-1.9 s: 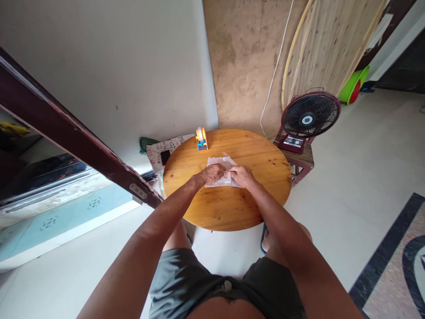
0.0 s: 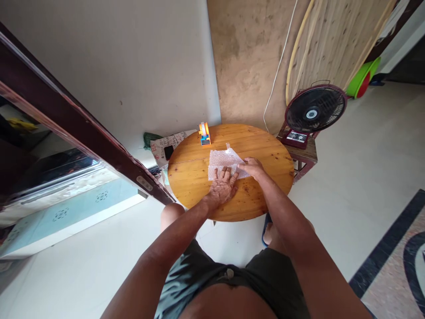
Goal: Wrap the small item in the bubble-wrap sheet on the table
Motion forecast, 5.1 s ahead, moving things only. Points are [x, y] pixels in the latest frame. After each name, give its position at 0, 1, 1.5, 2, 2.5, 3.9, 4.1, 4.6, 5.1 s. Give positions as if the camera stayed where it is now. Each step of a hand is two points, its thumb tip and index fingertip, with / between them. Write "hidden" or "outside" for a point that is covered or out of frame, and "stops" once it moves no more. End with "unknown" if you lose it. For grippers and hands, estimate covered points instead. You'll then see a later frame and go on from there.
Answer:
left hand: [236, 188]/[237, 172] [237, 187]/[237, 173] [239, 185]/[238, 172] [245, 187]/[239, 174] [247, 189]/[245, 176] [229, 186]/[234, 173] [227, 187]/[234, 175] [223, 184]/[232, 170] [222, 183]/[230, 165]
right hand: [238, 165]/[243, 159] [239, 170]/[243, 170] [241, 171]/[243, 170] [240, 172]/[242, 171] [239, 170]/[246, 155] [234, 163]/[236, 165] [232, 163]/[234, 165] [233, 160]/[232, 164] [231, 170]/[227, 171]

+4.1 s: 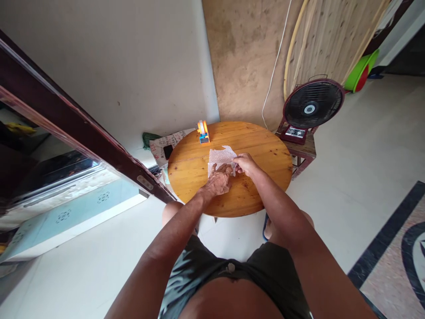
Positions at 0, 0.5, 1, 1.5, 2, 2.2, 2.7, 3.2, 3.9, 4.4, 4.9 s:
left hand: [226, 183]/[233, 172] [222, 181]/[231, 167] [221, 180]/[229, 162] [216, 176]/[215, 158] [216, 176]/[206, 163] [234, 188]/[224, 171] [216, 170]/[202, 164] [219, 169]/[209, 164] [220, 172]/[215, 173] [220, 170]/[218, 171] [220, 164]/[220, 168]
right hand: [231, 160]/[233, 162] [232, 157]/[231, 161] [230, 167]/[226, 168] stops

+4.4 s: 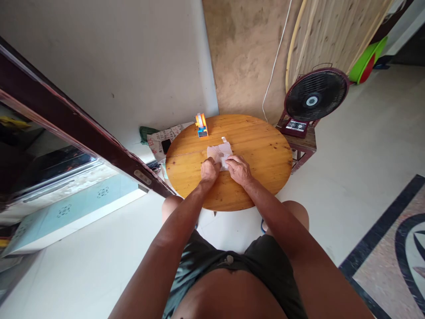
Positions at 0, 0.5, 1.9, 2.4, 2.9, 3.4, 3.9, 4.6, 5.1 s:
left hand: [218, 164]/[216, 165] [218, 158]/[218, 162] [225, 164]/[225, 157] [228, 169]/[230, 161] [230, 170]/[232, 164] [234, 169]/[232, 169] [232, 169]/[231, 170] [231, 169]/[232, 162] [231, 169]/[232, 162]
right hand: [229, 164]/[223, 163] [229, 164]/[222, 164] [227, 163]/[224, 164] [232, 163]/[225, 160] [232, 158]/[225, 154] [229, 155]/[224, 151] [223, 150]/[224, 149] [227, 153]/[227, 151] [222, 151]/[225, 149]

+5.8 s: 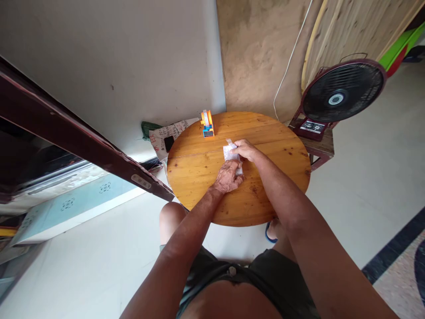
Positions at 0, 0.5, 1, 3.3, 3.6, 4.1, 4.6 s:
pink bubble-wrap sheet: [232, 157] [233, 157] [237, 161] [236, 174] [235, 170] stops
left hand: [241, 176]/[241, 168] [242, 178]/[242, 168] [237, 178]/[241, 167] [237, 174]/[234, 171] [237, 166]/[233, 165] [237, 176]/[234, 164] [235, 174]/[235, 166]
right hand: [229, 154]/[232, 152] [232, 154]/[235, 153] [235, 154]/[240, 155] [240, 174]/[235, 176] [242, 166]/[233, 166] [240, 167]/[232, 165] [241, 173]/[233, 165]

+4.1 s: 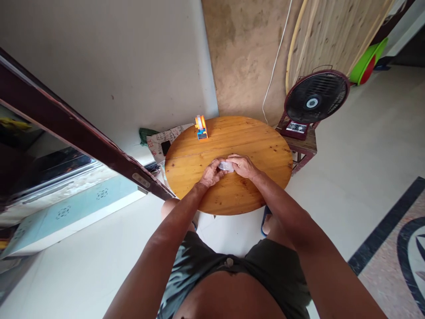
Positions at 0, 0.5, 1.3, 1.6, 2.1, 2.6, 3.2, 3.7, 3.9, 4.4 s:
left hand: [228, 171]/[226, 161] [226, 169]/[226, 162] [225, 170]/[226, 163] [225, 170]/[226, 163] [227, 171]/[226, 163] [227, 171]/[226, 164] [227, 174]/[226, 167] [217, 169]/[217, 166] [208, 163]/[209, 159] [229, 180]/[225, 163]
right hand: [230, 163]/[223, 161] [232, 168]/[224, 162] [229, 166]/[225, 165] [228, 168]/[225, 164] [228, 169]/[225, 164] [229, 171]/[226, 156] [229, 172]/[226, 161] [231, 176]/[229, 164] [235, 170]/[236, 155] [228, 179]/[226, 165]

